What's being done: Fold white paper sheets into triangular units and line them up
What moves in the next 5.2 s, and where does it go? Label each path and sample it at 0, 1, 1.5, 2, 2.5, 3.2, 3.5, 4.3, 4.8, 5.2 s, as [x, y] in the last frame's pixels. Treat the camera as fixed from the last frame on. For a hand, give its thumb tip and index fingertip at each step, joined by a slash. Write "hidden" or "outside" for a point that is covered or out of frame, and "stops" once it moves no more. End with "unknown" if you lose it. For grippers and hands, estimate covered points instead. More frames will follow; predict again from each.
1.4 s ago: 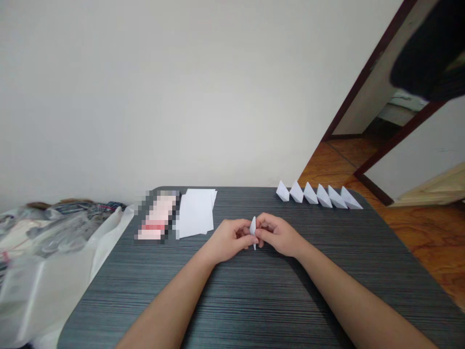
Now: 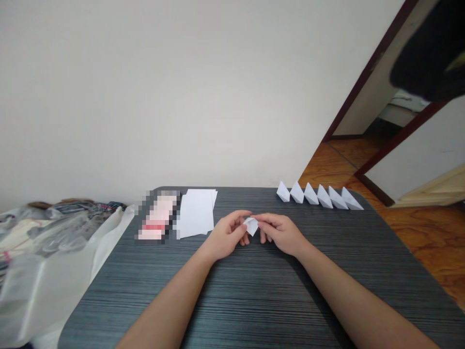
left hand: [249, 225]/[253, 216] [254, 226]/[253, 225] [254, 232]/[252, 234] [255, 231]/[254, 236] [256, 232]/[255, 241] [255, 234]/[255, 242] [256, 233]/[255, 244] [254, 231]/[254, 241] [252, 225]/[252, 236] [250, 223]/[250, 235]
right hand: [260, 224]/[251, 220] [257, 229]/[256, 224] [256, 228]/[257, 233] [256, 227]/[258, 234] [256, 229]/[254, 231] [255, 227]/[254, 232] [256, 225]/[255, 230] [256, 225]/[256, 228] [256, 225]/[260, 234] [257, 224]/[261, 234]

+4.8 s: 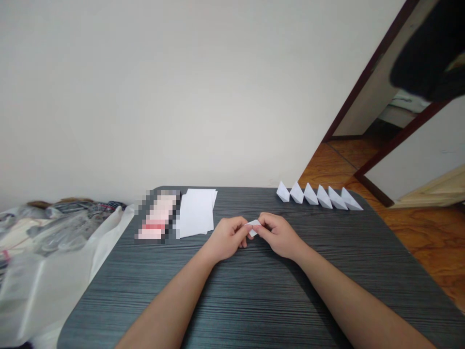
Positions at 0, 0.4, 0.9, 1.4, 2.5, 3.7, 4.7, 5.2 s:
folded white paper boat: [253, 228] [252, 226] [249, 228] [251, 223] [250, 235] [249, 222] [251, 217] [251, 219]
left hand: [252, 226]/[252, 237] [250, 223]/[249, 236] [248, 222]/[248, 235] [246, 220]/[248, 234] [252, 226]/[250, 237] [239, 213]/[240, 218] [237, 213]/[238, 216] [246, 221]/[247, 221]
right hand: [255, 226]/[260, 235] [256, 225]/[261, 235] [255, 227]/[260, 238] [258, 224]/[263, 235] [254, 228]/[256, 236] [260, 219]/[260, 223] stops

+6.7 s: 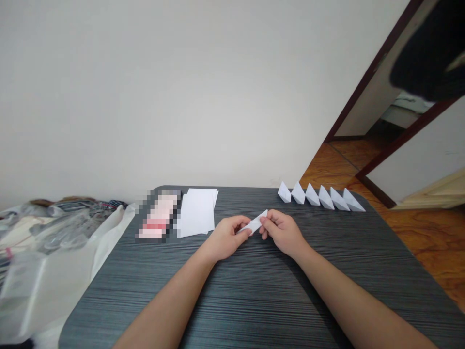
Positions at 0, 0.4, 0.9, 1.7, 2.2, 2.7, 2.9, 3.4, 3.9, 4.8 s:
folded white paper boat: [254, 224] [254, 223] [254, 222] [255, 222] [256, 220] [258, 219] [260, 218] [260, 216] [258, 217] [253, 226]
left hand: [252, 230]/[255, 231] [251, 226]/[249, 234] [252, 226]/[250, 233] [253, 229]/[253, 238] [253, 227]/[253, 236] [252, 225]/[253, 235] [250, 223]/[251, 237] [246, 219]/[247, 231] [240, 214]/[246, 222] [253, 226]/[251, 237]
right hand: [262, 219]/[264, 228] [260, 220]/[261, 229] [259, 223]/[261, 233] [257, 227]/[255, 231] [259, 224]/[259, 231] [259, 225]/[258, 232] [260, 224]/[259, 231] [261, 222]/[259, 228] [267, 216]/[264, 226] [259, 224]/[259, 235]

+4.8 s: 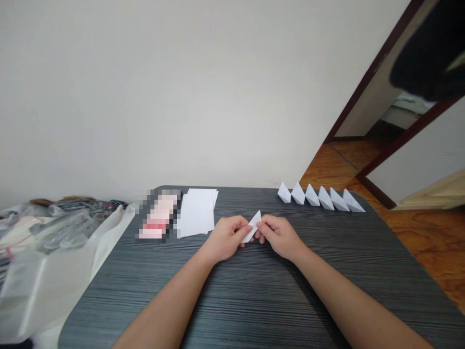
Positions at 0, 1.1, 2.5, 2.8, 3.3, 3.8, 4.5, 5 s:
left hand: [253, 227]/[251, 237] [251, 225]/[254, 228] [247, 225]/[250, 231] stops
right hand: [258, 224]/[258, 236] [259, 224]/[258, 229] [259, 227]/[257, 228] [259, 227]/[256, 228] [258, 227]/[257, 226] [259, 225]/[257, 226] [259, 225]/[254, 228] [259, 225]/[253, 229]

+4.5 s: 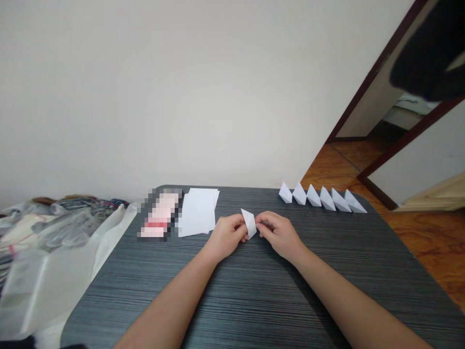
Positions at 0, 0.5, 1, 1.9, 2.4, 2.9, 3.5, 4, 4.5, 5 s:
folded white paper boat: [249, 223] [249, 223] [248, 224] [250, 224] [251, 222] [251, 218] [251, 224] [270, 194] stops
left hand: [248, 226]/[252, 231] [249, 227]/[253, 231] [249, 228]/[253, 230] [249, 229]/[253, 231] [248, 225]/[255, 225] [245, 220]/[250, 220] [245, 223]/[253, 221] [242, 218]/[247, 216] [242, 219]/[246, 219] [237, 216]/[240, 215]
right hand: [260, 225]/[256, 228] [261, 225]/[255, 229] [260, 226]/[253, 228] [260, 227]/[255, 230] [261, 226]/[256, 229] [264, 223]/[259, 221] [264, 227]/[255, 225] [277, 206]/[272, 205] [277, 204]/[275, 205] [272, 209]/[273, 204]

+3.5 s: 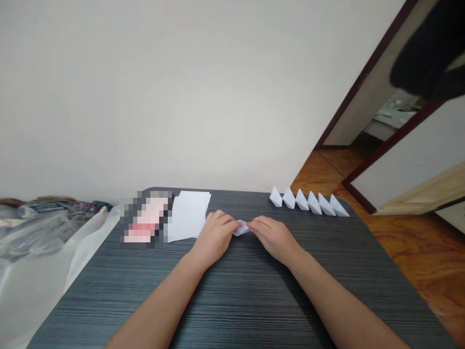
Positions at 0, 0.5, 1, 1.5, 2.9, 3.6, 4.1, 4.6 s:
folded white paper boat: [241, 228] [261, 198] stops
single white paper sheet: [188, 214] [188, 214] [188, 214] [188, 214] [201, 192] [254, 215] stops
stack of white paper sheets: [190, 215] [190, 215] [190, 215] [190, 215] [199, 204] [199, 203] [191, 206] [182, 215]
left hand: [235, 227]/[244, 225] [233, 222]/[237, 220] [232, 223]/[237, 223] [227, 220]/[231, 219] [207, 210]/[207, 204] [229, 221]/[235, 221] [223, 220]/[219, 218] [217, 222]/[210, 222]
right hand: [254, 230]/[245, 229] [267, 210]/[262, 209] [267, 208]/[265, 209] [263, 213]/[263, 208] [243, 245]/[238, 223] [262, 216]/[259, 206] stops

